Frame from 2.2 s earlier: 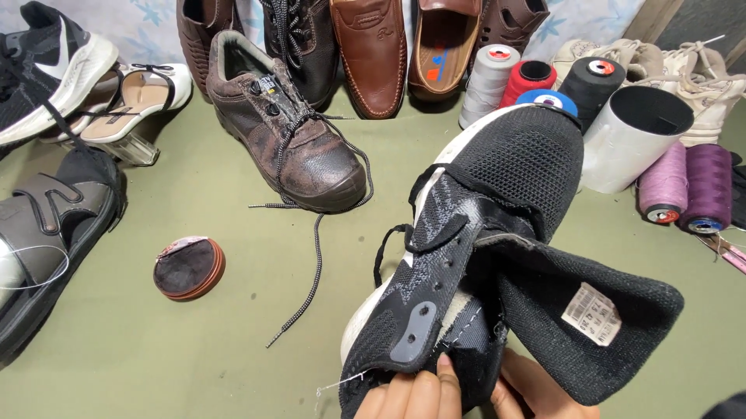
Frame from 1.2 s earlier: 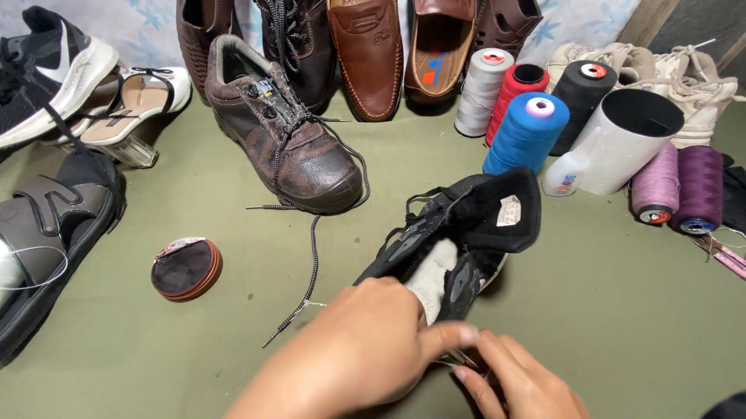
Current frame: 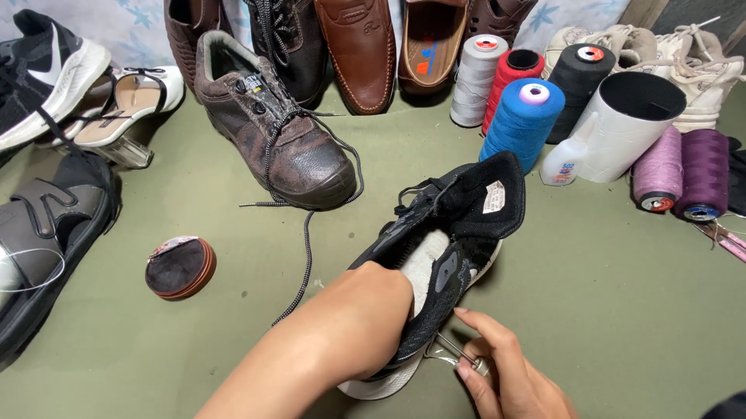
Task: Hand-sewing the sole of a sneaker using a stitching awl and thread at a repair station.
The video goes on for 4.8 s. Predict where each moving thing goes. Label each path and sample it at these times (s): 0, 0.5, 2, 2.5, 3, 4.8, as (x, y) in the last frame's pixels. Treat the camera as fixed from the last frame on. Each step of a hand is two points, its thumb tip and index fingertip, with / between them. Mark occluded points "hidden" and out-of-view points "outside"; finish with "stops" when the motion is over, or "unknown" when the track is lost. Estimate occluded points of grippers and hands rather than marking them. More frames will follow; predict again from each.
black knit sneaker with white sole: (429, 265) (392, 263) (399, 248) (398, 245) (403, 247) (418, 247)
wooden-handled stitching awl: (472, 363) (475, 370) (439, 353) hidden hidden (456, 362)
white stitching thread: (315, 329) (331, 351) (279, 365) (283, 364) (282, 360) (419, 332)
left hand: (363, 327)/(379, 342) (401, 365)/(404, 379) (349, 346)/(371, 324) (356, 349)/(374, 325) (350, 346)/(375, 326) (376, 335)/(367, 318)
right hand: (474, 369)/(466, 311) (459, 367)/(452, 345) (422, 361)/(408, 314) (422, 351)/(409, 367) (418, 362)/(407, 347) (462, 385)/(454, 334)

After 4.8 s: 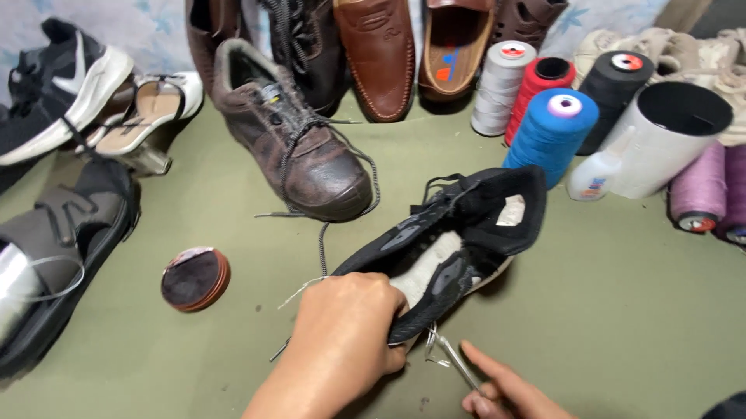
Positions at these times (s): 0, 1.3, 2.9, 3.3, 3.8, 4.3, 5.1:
black knit sneaker with white sole: (434, 262) (381, 293) (409, 290) (394, 293) stops
wooden-handled stitching awl: (472, 378) (465, 392) (481, 369) (467, 357) (458, 359) stops
white stitching thread: (434, 346) (423, 345) (469, 348) (463, 344) (456, 347) stops
left hand: (389, 353)/(380, 334) (401, 390)/(398, 369) (450, 396)/(403, 407) (426, 399)/(397, 396) (418, 402)/(409, 363) stops
right hand: (478, 404)/(470, 348) (430, 418)/outside (491, 411)/(480, 373) (513, 383)/(476, 366) (501, 384)/(465, 366) stops

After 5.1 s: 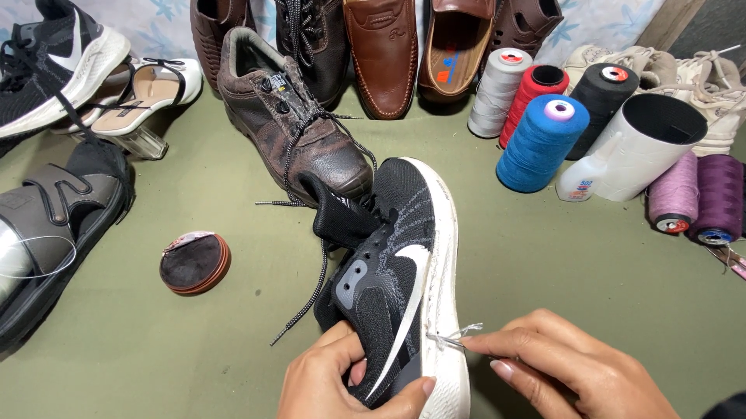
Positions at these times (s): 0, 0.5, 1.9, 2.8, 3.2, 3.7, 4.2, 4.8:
wooden-handled stitching awl: (459, 343) (460, 344) (460, 349) (460, 347) (453, 352) (473, 331) (462, 357) (469, 358)
white stitching thread: (455, 334) (456, 334) (448, 330) (444, 327) (439, 330) stops
left hand: (425, 387)/(408, 350) (427, 386)/(411, 341) (426, 387)/(410, 353) (426, 387)/(407, 354) (427, 386)/(405, 359) (423, 385)/(366, 381) stops
right hand: (502, 367)/(465, 350) (503, 368)/(465, 351) (506, 366)/(466, 355) (506, 368)/(466, 353) (497, 372)/(457, 360) (515, 361)/(483, 342) (511, 364)/(471, 353) (513, 373)/(476, 365)

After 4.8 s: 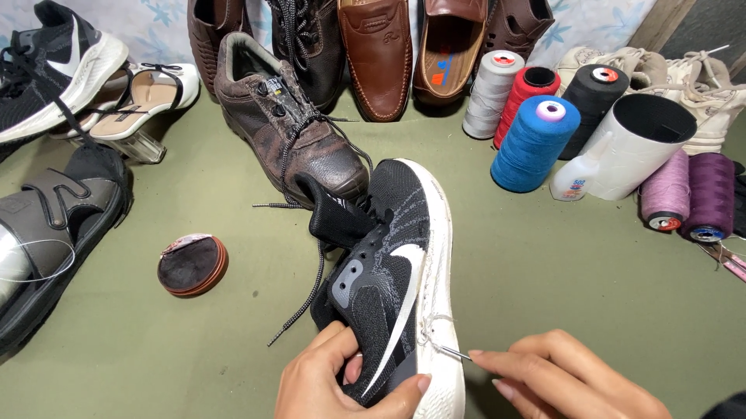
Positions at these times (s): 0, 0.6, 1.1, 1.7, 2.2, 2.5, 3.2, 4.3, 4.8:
black knit sneaker with white sole: (392, 284) (391, 284) (392, 284) (394, 283) (399, 287) (399, 286) (388, 288) (399, 285) (412, 295)
wooden-handled stitching awl: (464, 356) (451, 353) (513, 355) (593, 358) stops
white stitching thread: (434, 328) (433, 332) (428, 354) (423, 367) (438, 348) (357, 350) (346, 357) (365, 382) (346, 393)
left hand: (422, 384)/(369, 379) (421, 385)/(372, 380) (422, 385)/(367, 381) (426, 385)/(355, 382) (441, 393)/(362, 389) (422, 381)/(383, 346) (335, 337)/(329, 324) (417, 364)/(384, 396) unknown
right hand: (508, 370)/(471, 363) (484, 370)/(454, 364) (500, 407)/(459, 391) (508, 342)/(511, 352) (440, 359)/(457, 389) (441, 361)/(460, 389) (428, 363)/(444, 395) (442, 346)/(449, 363) (469, 372)/(483, 403)

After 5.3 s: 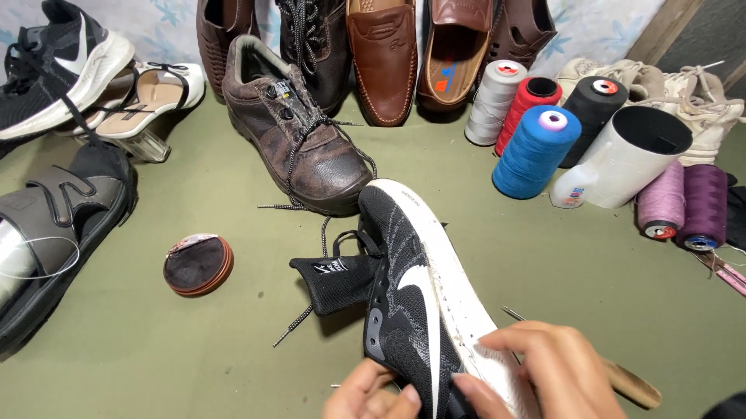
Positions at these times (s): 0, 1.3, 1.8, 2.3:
white stitching thread: (338, 385) (352, 379) stops
right hand: (461, 370)/(480, 346) (485, 361)/(498, 387) (475, 363)/(499, 401) (480, 363)/(499, 395)

